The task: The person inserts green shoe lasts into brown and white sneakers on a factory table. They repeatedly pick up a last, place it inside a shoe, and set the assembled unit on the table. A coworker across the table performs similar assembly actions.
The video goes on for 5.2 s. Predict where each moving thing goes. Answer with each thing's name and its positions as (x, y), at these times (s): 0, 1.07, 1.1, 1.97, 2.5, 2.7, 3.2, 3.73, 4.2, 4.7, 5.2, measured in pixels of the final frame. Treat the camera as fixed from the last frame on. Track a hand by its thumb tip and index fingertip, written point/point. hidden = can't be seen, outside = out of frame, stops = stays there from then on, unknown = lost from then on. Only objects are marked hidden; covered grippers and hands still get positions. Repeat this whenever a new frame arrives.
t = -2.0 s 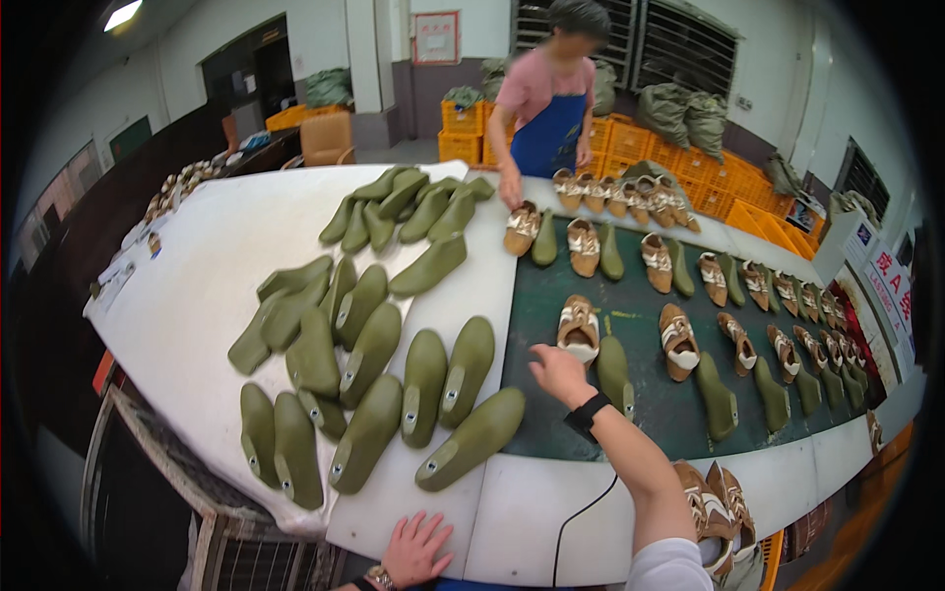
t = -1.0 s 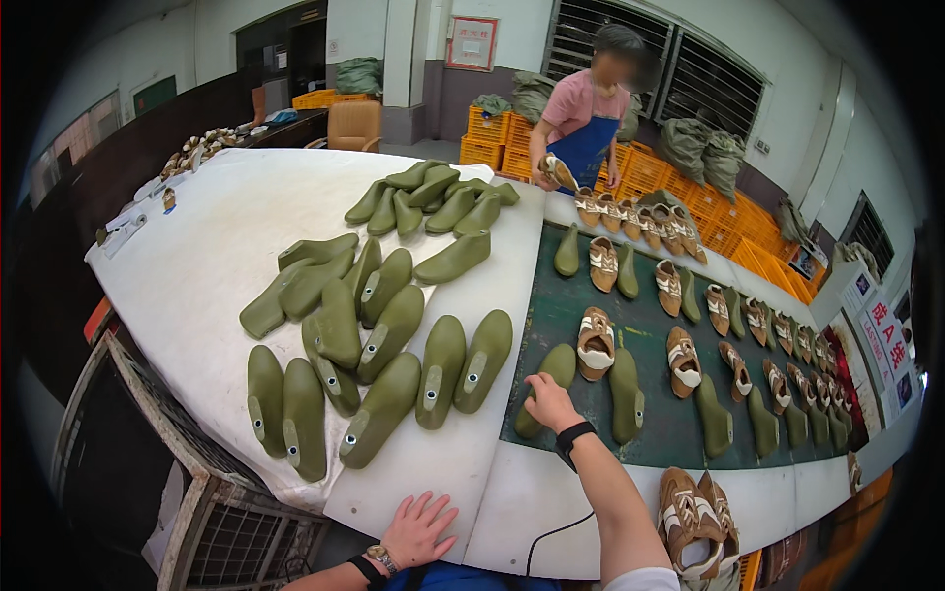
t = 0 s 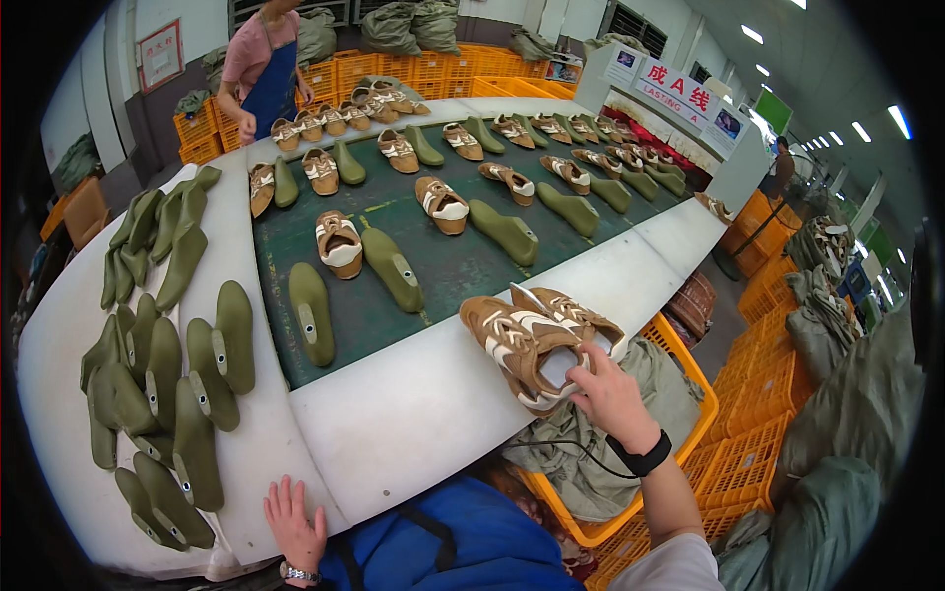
brown and white sneaker: (527, 352) (356, 491) (353, 485) (335, 449) (347, 428) (356, 427) (341, 424) (358, 435) stops
left hand: (319, 515)/(297, 486) (319, 456)/(336, 464) (316, 454)/(336, 463) (365, 502)/(369, 485) (344, 471)/(315, 451) (383, 492)/(328, 449) (373, 494)/(341, 477) stops
right hand: (573, 398)/(575, 378) (436, 542)/(428, 525) (434, 540)/(426, 522) (384, 526)/(367, 506) (445, 443)/(441, 419) (435, 442)/(433, 414) stops

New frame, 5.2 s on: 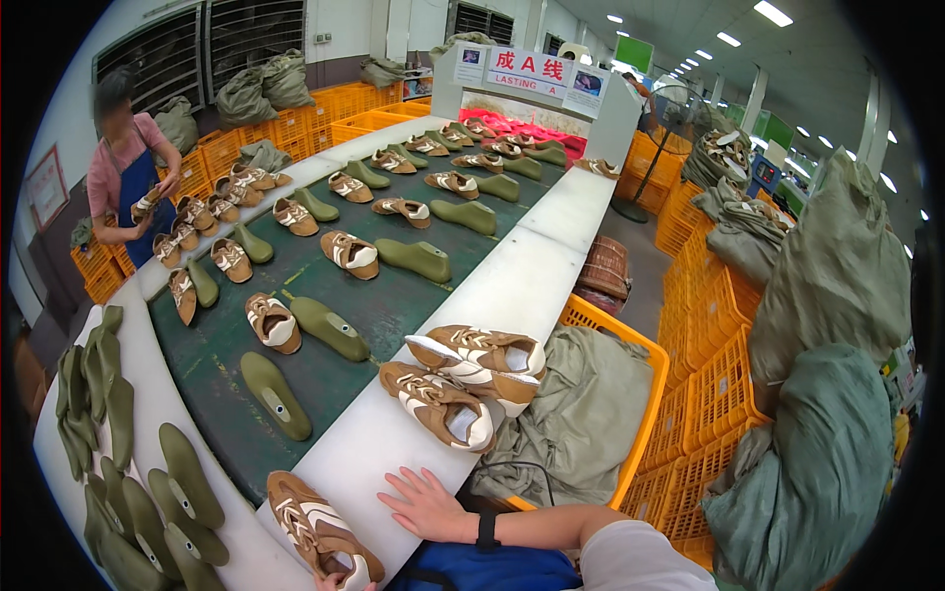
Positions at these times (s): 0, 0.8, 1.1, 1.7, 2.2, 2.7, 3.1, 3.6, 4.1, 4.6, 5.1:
green shoe last: (191, 474) (191, 474) (191, 474) (191, 474) (191, 474) (196, 486) (248, 524) (281, 526) stops
green shoe last: (186, 516) (186, 516) (186, 516) (186, 516) (186, 516) (178, 517) (220, 553) (257, 559) stops
green shoe last: (152, 532) (152, 532) (152, 532) (152, 532) (152, 532) (152, 532) (152, 532) outside (204, 577) (222, 565) (222, 565)
brown and white sneaker: (322, 532) (325, 530) (309, 532) (229, 362) (238, 353) stops
left hand: (370, 580)/(335, 572) (392, 577)/(355, 574) (373, 580)/(336, 574) (252, 401)/(227, 384) (197, 494)/(177, 490) (204, 504)/(194, 515) (265, 552)/(253, 564) outside/(191, 585) (249, 569)/(210, 563) (269, 564)/(242, 557) (266, 575)/(242, 566)

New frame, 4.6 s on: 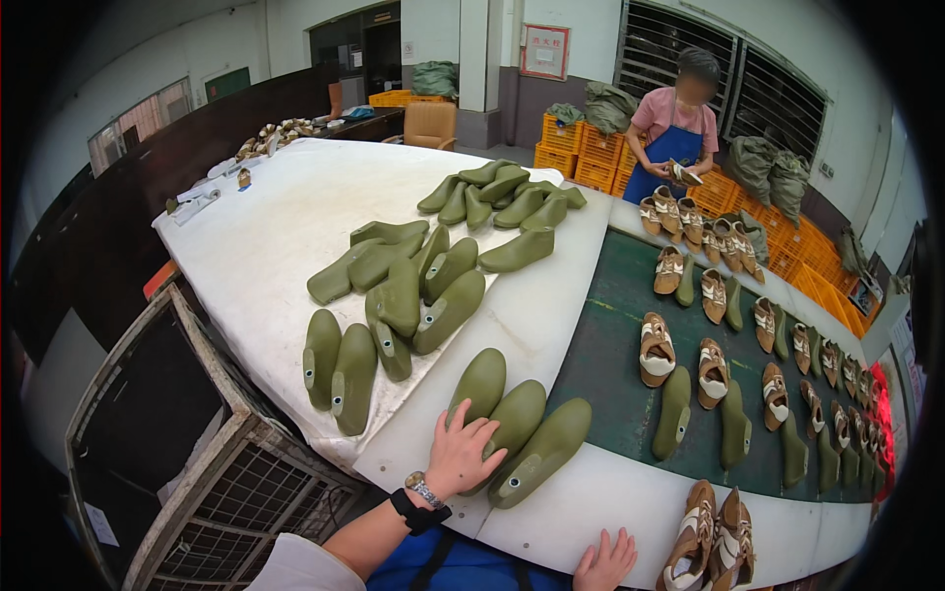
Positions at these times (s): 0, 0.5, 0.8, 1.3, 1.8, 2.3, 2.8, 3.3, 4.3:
green shoe last: (540, 451) (540, 451) (540, 451) (540, 451) (540, 451) (572, 480) (610, 404) (629, 376) (643, 387)
left hand: (501, 451)/(494, 424) (486, 450)/(486, 425) (496, 460)/(495, 431) (425, 386)/(414, 347) (514, 458)/(503, 438) (519, 458)/(502, 438) (519, 460)/(502, 439) (522, 467)/(505, 442) (520, 469)/(508, 445)
right hand: (592, 549)/(606, 532) (583, 553)/(599, 537) (593, 562)/(608, 546) (620, 588)/(636, 570) (615, 585)/(632, 568) (550, 553)/(564, 516) (612, 429)/(614, 417) (621, 407)/(624, 394) (590, 342)/(588, 323)

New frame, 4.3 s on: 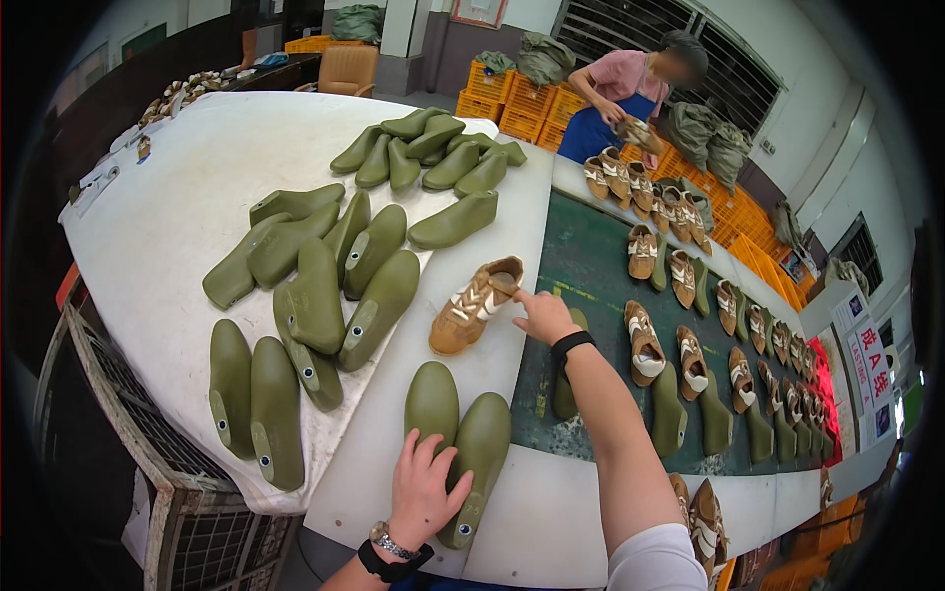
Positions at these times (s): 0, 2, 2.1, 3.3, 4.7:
green shoe last: (276, 412) (276, 412) (276, 412) (387, 460) (436, 411)
green shoe last: (230, 387) (230, 387) (230, 387) (230, 387) (298, 433)
brown and white sneaker: (475, 306) (572, 300) stops
left hand: (467, 475)/(452, 452) (444, 457)/(436, 431) (440, 461)/(436, 437) (379, 465)/(351, 447) (324, 478)/(282, 423)
right hand: (521, 319)/(518, 299) (439, 497)/(442, 461) (440, 496)/(445, 463) (437, 475)/(440, 452) (449, 452)/(456, 435)

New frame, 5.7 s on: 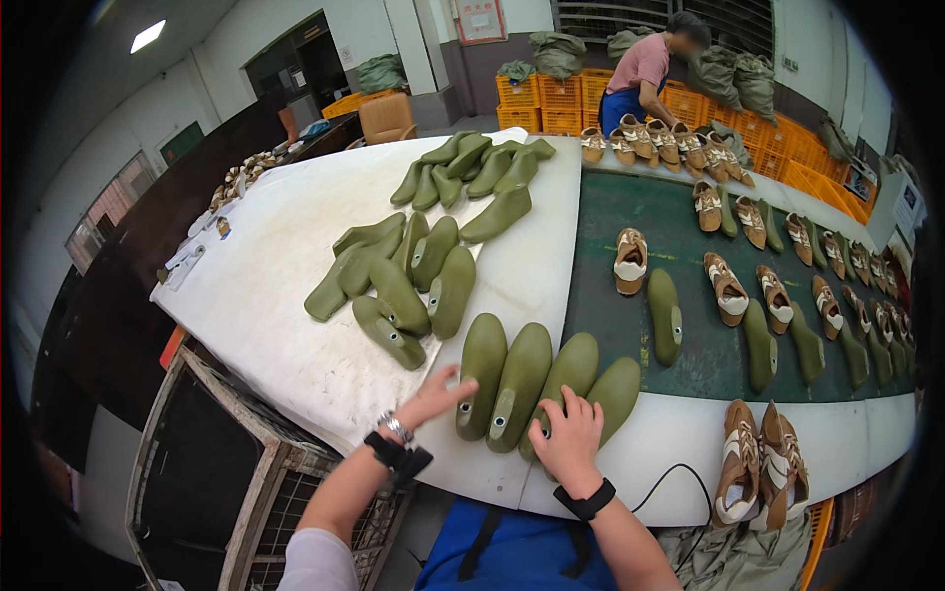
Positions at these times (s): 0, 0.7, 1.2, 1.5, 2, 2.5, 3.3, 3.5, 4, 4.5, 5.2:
green shoe last: (452, 291) (542, 272) stops
green shoe last: (434, 251) (434, 251) (438, 255) (450, 264) (515, 261) stops
green shoe last: (399, 295) (399, 295) (399, 295) (399, 295) (399, 295) (405, 297) (479, 271) stops
green shoe last: (388, 332) (388, 332) (388, 332) (388, 332) (388, 332) (388, 332) (388, 332) (383, 328) (381, 302) (449, 278) (449, 278)
left hand: (468, 386)/(446, 350) (534, 297)/(522, 262) (434, 273)/(418, 266) (431, 268)/(434, 279) (438, 296)/(419, 278) (406, 307)/(396, 315) (458, 283)/(444, 266) (386, 336)/(370, 304) (373, 320)/(375, 310) (442, 277)/(417, 262) (402, 296)/(391, 269)
right hand: (538, 423)/(545, 405) (531, 428)/(538, 411) (529, 428)/(537, 410) (525, 426)/(531, 412) (524, 426)/(531, 409) (519, 420)/(526, 405) (516, 418)/(522, 402) (514, 415)/(521, 400) (516, 413)/(522, 399) stops

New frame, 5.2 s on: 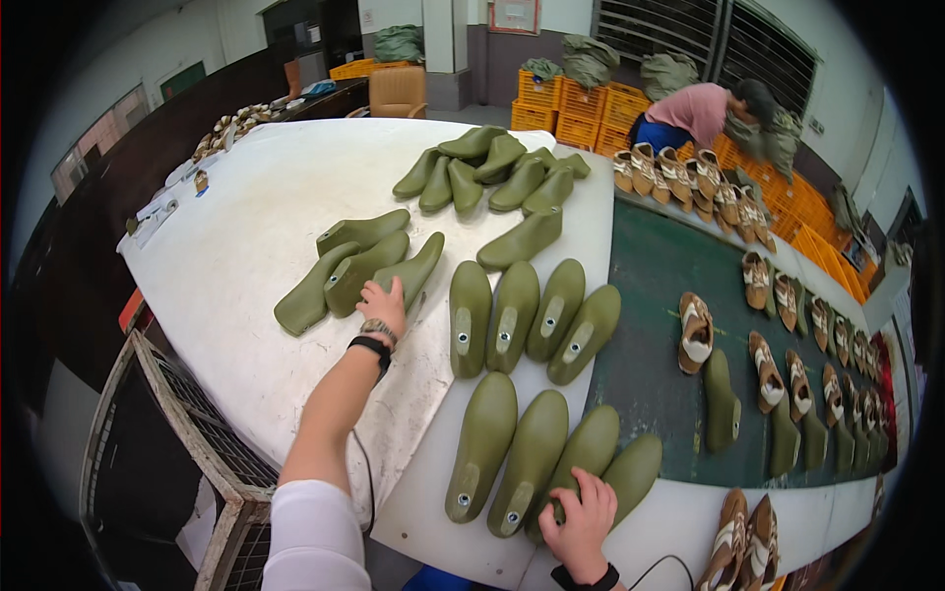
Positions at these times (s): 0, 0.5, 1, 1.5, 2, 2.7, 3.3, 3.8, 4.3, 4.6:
green shoe last: (411, 275) (432, 302) stops
green shoe last: (365, 272) (365, 272) (382, 271) (397, 291) stops
green shoe last: (310, 293) (310, 293) (310, 293) (318, 284) (386, 409) (437, 450) stops
green shoe last: (362, 230) (362, 230) (362, 230) (362, 230) (362, 230) (371, 234) (327, 310) (388, 414) (398, 448) (398, 448)
left hand: (399, 318)/(389, 282) (445, 329)/(430, 310) (375, 281)/(359, 281) (331, 318)/(307, 276) (387, 412)/(394, 425) (345, 250)/(338, 220) (326, 327)/(307, 322) (384, 434)/(361, 439) (537, 534)/(554, 500) (583, 532)/(595, 491)
right hand: (552, 507)/(557, 497) (563, 509)/(568, 499) (574, 517)/(576, 503) (573, 517)/(575, 503) (569, 518)/(575, 506) (577, 520)/(579, 506) (564, 507)/(569, 497) (559, 492)/(573, 475) (574, 496)/(587, 477) (584, 528)/(612, 497)

